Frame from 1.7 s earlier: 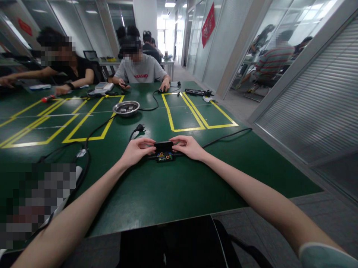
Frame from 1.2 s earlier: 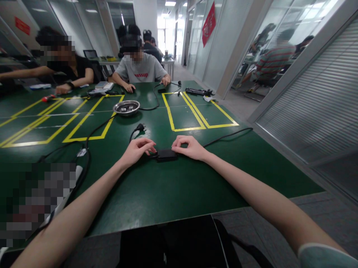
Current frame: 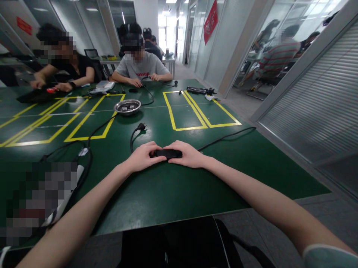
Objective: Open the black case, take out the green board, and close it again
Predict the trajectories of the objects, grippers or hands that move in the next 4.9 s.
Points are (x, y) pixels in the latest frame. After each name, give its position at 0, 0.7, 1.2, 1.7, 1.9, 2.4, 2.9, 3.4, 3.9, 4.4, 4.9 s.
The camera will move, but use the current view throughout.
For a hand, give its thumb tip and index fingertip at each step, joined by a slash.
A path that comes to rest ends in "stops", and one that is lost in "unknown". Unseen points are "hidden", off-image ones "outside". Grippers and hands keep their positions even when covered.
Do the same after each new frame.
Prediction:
black case lid: (167, 153) (167, 151) (169, 153) (168, 153) (170, 153) (170, 152) (169, 151) (172, 153) (175, 145) (220, 112) (221, 121)
black case base: (167, 158) (167, 155) (169, 157) (168, 157) (170, 160) (169, 158) (169, 156) (172, 158) (174, 150) (218, 115) (219, 123)
left hand: (166, 158)/(162, 154) (167, 157)/(163, 152) (167, 160)/(166, 154) (168, 159)/(166, 157) (168, 155)/(167, 159) (168, 162)/(166, 154) (167, 159)/(166, 152) (166, 158)/(167, 152) (166, 155)/(173, 144) (167, 159)/(173, 153) (168, 160)/(173, 154)
right hand: (168, 162)/(161, 151) (170, 157)/(172, 153) (169, 160)/(166, 153) (168, 156)/(165, 154) (169, 163)/(162, 150) (170, 159)/(166, 148) (171, 159)/(171, 154) (171, 162)/(171, 154) (174, 151)/(179, 146) (218, 115)/(224, 116) (216, 123)/(219, 122)

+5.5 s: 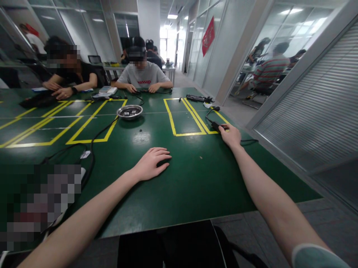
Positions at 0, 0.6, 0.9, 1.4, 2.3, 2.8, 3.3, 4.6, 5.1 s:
black case lid: (217, 126) (220, 125) (220, 125) (220, 125) (222, 124) (221, 125) hidden (165, 149) (167, 149)
black case base: (216, 129) (218, 128) (218, 129) (219, 130) (219, 133) (219, 133) (217, 132) (168, 173) (168, 168)
green circuit board with power cord: hidden hidden hidden hidden (219, 130) (219, 129) (223, 128) (167, 161) (168, 159)
left hand: (168, 164)/(173, 160) (168, 164)/(172, 160) (168, 164)/(172, 160) (168, 164)/(172, 161) (168, 164)/(172, 161) (168, 164)/(172, 161) (168, 164)/(173, 161) (167, 168)/(167, 155) (167, 166)/(168, 152)
right hand: (219, 127)/(220, 126) (219, 128)/(224, 121) (219, 128)/(223, 123) (217, 130)/(222, 122) (226, 122)/(227, 125) (223, 125)/(227, 123) (217, 129)/(221, 125) (169, 167)/(163, 158) (178, 158)/(182, 155)

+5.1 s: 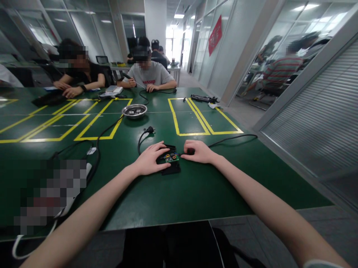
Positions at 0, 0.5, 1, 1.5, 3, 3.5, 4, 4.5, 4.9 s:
black case base: (171, 170) (171, 170) (171, 170) (171, 170) (171, 170) (171, 170) (170, 163) stops
left hand: (169, 165)/(171, 151) (169, 163)/(169, 149) (159, 155)/(160, 156) (163, 163)/(159, 158) (159, 159)/(147, 161) (159, 160)/(150, 162) (159, 160)/(160, 160) (158, 160)/(159, 163) (157, 162)/(162, 163)
right hand: (181, 158)/(185, 155) (178, 153)/(183, 155) (177, 154)/(183, 157) (178, 155)/(186, 158) (176, 156)/(190, 160) (177, 158)/(186, 160) (180, 160)/(181, 161) stops

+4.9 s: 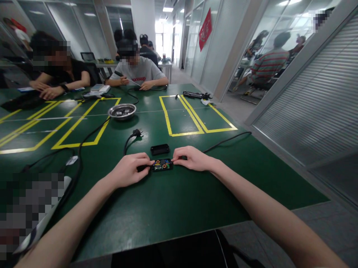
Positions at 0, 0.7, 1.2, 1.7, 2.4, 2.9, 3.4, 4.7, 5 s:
black case lid: (160, 150) (160, 150) (160, 155) (160, 156) (160, 155) (160, 156) (160, 157) (163, 161) (159, 158)
left hand: (149, 167)/(154, 168) (158, 174)/(157, 144) (157, 172)/(158, 145) (157, 172)/(159, 147) (157, 172)/(160, 149) (158, 172)/(160, 151) (158, 170)/(159, 154) (160, 168)/(162, 158) (159, 161)/(159, 156)
right hand: (172, 163)/(175, 165) (169, 152)/(167, 147) (170, 154)/(166, 151) (167, 154)/(163, 150) (167, 154)/(163, 149) (167, 154)/(164, 150) (168, 155)/(164, 152) (167, 166)/(164, 161) (167, 163)/(162, 166)

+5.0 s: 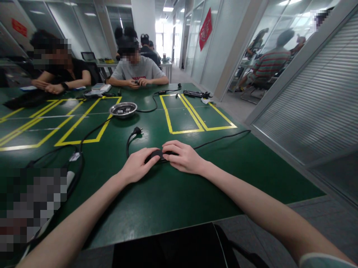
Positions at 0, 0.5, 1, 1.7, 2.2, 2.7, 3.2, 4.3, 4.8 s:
black case lid: (159, 154) (161, 154) (162, 159) (209, 117) (206, 125) (216, 123) stops
black case base: (161, 160) (162, 159) (163, 163) (205, 119) (204, 128) (214, 126) stops
green circuit board with power cord: (162, 162) (162, 162) (162, 162) (162, 162) (162, 162) (162, 162) (162, 162) (214, 125) (213, 125)
left hand: (159, 158)/(160, 153) (161, 160)/(158, 154) (164, 165)/(162, 158) (160, 165)/(164, 155) stops
right hand: (168, 159)/(163, 162) (165, 160)/(161, 153) (164, 164)/(160, 157) (204, 118)/(208, 110) (202, 127)/(205, 121) (211, 126)/(214, 121) (223, 119)/(221, 121) (211, 126)/(215, 125) (211, 126)/(213, 124)

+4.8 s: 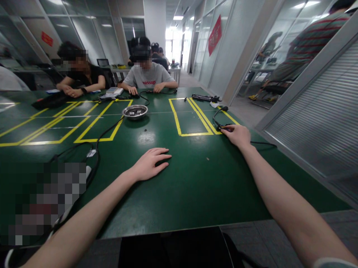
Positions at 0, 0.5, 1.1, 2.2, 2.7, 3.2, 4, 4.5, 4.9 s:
black case lid: (228, 126) hidden hidden (169, 150) stops
black case base: (224, 132) (215, 134) (204, 138) (173, 168) stops
green circuit board with power cord: (225, 128) (218, 131) (210, 134) (173, 157) (173, 157) (169, 158) (170, 164) stops
left hand: (167, 164)/(172, 158) (167, 164)/(172, 158) (167, 164)/(172, 156) (165, 165)/(168, 154) (167, 164)/(167, 150) (160, 159)/(160, 155) (154, 167)/(149, 166) (154, 165)/(149, 165) (155, 156)/(149, 163)

